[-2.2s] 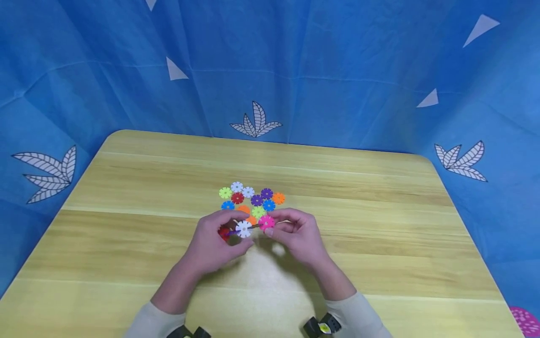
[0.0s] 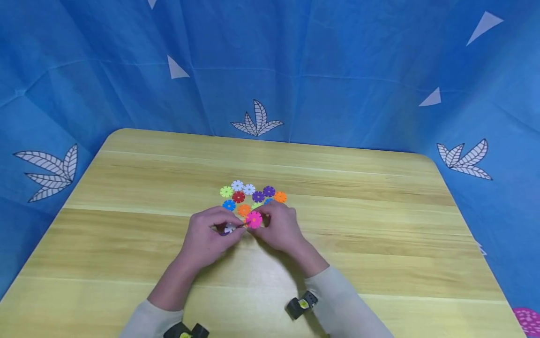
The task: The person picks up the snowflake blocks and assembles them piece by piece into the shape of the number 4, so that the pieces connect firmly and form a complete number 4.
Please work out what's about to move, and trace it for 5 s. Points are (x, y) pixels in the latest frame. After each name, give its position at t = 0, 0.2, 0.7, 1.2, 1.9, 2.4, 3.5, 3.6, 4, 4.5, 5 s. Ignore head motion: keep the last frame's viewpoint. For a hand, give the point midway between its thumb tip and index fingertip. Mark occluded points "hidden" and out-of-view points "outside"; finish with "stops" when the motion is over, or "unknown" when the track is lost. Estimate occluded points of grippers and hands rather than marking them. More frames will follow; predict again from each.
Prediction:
orange snowflake block: hidden hidden (255, 221) (265, 216) (271, 215) (270, 216) (270, 215) (270, 215) (268, 216) (266, 217) (263, 217)
left hand: (246, 227) (247, 227) (244, 225) (248, 226) (249, 226) (250, 227) (254, 228) (254, 228) stops
right hand: (252, 222) (252, 222) (256, 221) (265, 219) (275, 214) (274, 215) (275, 215) (275, 215) (273, 216) (271, 217) (266, 218)

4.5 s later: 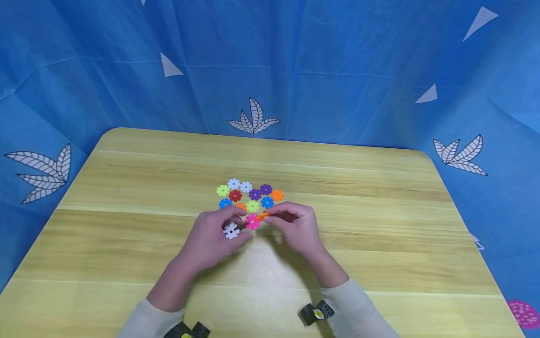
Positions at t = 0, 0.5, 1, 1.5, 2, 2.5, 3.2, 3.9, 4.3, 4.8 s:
blue snowflake block: (267, 202) (267, 202) (267, 202) (267, 202) (268, 203) (269, 205) (272, 207) (270, 210) (268, 212) (266, 213)
right hand: (267, 216) (262, 217) (272, 205) (267, 202) (268, 203) (269, 206) (275, 209) (275, 211) stops

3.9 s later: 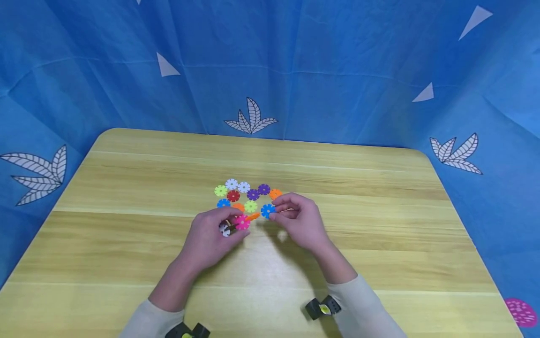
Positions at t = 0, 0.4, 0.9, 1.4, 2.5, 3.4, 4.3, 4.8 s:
multicolored snowflake block assembly: (228, 227) (228, 227) (229, 227) (229, 226) (234, 222) (244, 219) (245, 212) (246, 211)
orange snowflake block: (254, 216) (254, 217) (254, 217) (254, 217) (266, 210) (276, 206) (275, 195) (276, 195)
blue snowflake block: (268, 210) (267, 212) (265, 213) (264, 213) (275, 207) (285, 203) (284, 190) (285, 190)
left hand: (249, 223) (249, 223) (249, 223) (247, 223) (244, 219) (228, 221) stops
right hand: (273, 211) (273, 212) (270, 213) (270, 213) (280, 206) (291, 203) (290, 190) (295, 182)

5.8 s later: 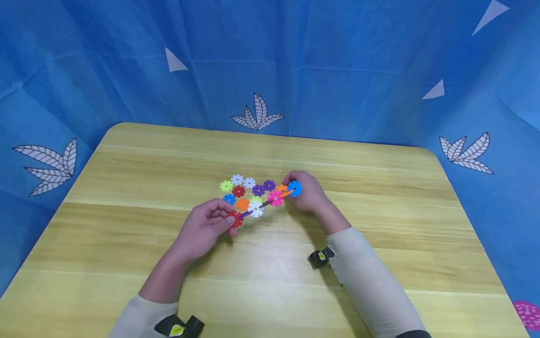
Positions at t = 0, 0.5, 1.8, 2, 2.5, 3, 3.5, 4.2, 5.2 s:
multicolored snowflake block assembly: (256, 209) (259, 208) (268, 208) (269, 208) (272, 211) (273, 210) (270, 213) (261, 198) (259, 201)
orange snowflake block: (286, 193) (289, 192) (295, 191) (296, 192) (299, 194) (298, 193) (296, 194) (287, 178) (286, 181)
blue snowflake block: (294, 189) (296, 187) (303, 186) (303, 186) (307, 188) (306, 188) (303, 189) (295, 171) (295, 175)
orange snowflake block: (282, 190) (290, 195) (277, 227) (272, 225) (269, 226) (266, 226) (263, 229) (254, 214) (251, 218)
left hand: (237, 216) (240, 215) (251, 218) (252, 218) (255, 219) (257, 220) (254, 224) (244, 210) (242, 213)
right hand: (287, 190) (292, 199) (279, 229) (275, 227) (272, 227) (270, 228) (265, 229) (267, 219) (258, 202)

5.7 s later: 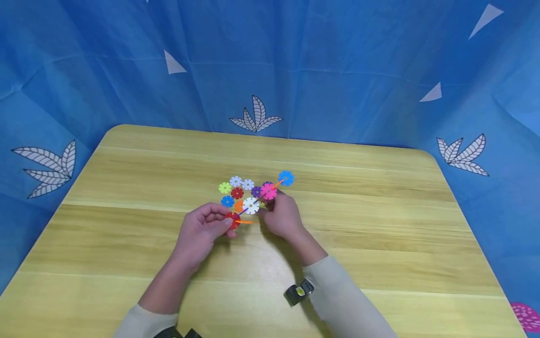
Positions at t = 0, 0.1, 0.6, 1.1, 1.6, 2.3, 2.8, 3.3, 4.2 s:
multicolored snowflake block assembly: (251, 206) (246, 204) (232, 207) (218, 203) (211, 202) (210, 203) (213, 201) (220, 204) (205, 191)
orange snowflake block: (278, 184) (273, 183) (258, 184) (238, 176) (232, 177) (232, 177) (234, 175) (243, 180) (227, 166)
blue snowflake block: (286, 178) (281, 176) (265, 176) (245, 169) (238, 168) (239, 170) (240, 166) (250, 172) (235, 159)
orange snowflake block: (245, 222) (240, 220) (226, 224) (215, 220) (206, 220) (206, 220) (209, 219) (214, 222) (201, 208)
lime green snowflake block: (262, 204) (261, 205) (260, 218) (241, 223) (229, 220) (221, 219) (223, 218) (225, 221) (213, 207)
left hand: (234, 218) (230, 217) (218, 221) (206, 219) (198, 218) (197, 218) (202, 217) (207, 219) (193, 206)
right hand: (262, 208) (263, 208) (263, 219) (246, 225) (235, 220) (229, 219) (230, 219) (233, 222) (262, 195)

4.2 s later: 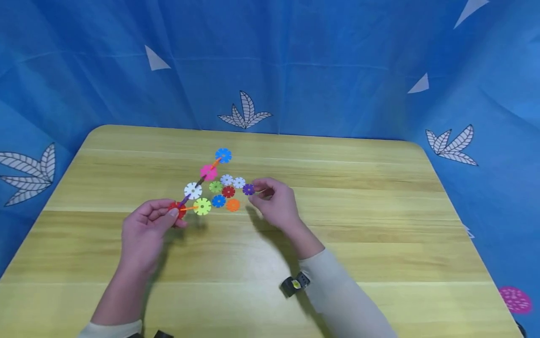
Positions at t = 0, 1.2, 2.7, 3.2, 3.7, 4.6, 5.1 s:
multicolored snowflake block assembly: (193, 191) (197, 192) (197, 192) (201, 193) (200, 194) (207, 199) (203, 199)
orange snowflake block: (216, 163) (221, 166) (220, 166) (224, 167) (224, 169) (231, 173) (227, 172)
blue snowflake block: (224, 156) (228, 158) (228, 159) (231, 160) (232, 160) (239, 167) (234, 164)
orange snowflake block: (190, 208) (194, 209) (193, 209) (197, 210) (197, 212) (202, 216) (198, 217)
lime green snowflake block: (202, 207) (205, 208) (206, 208) (209, 208) (209, 210) (215, 216) (211, 215)
purple snowflake block: hidden (261, 186) (254, 202) (241, 209) (229, 211) (229, 215) (223, 215)
left hand: (181, 206) (186, 206) (185, 207) (188, 207) (188, 209) (193, 213) (191, 214)
right hand: (253, 192) (262, 187) (257, 202) (243, 210) (232, 212) (232, 218) (229, 215)

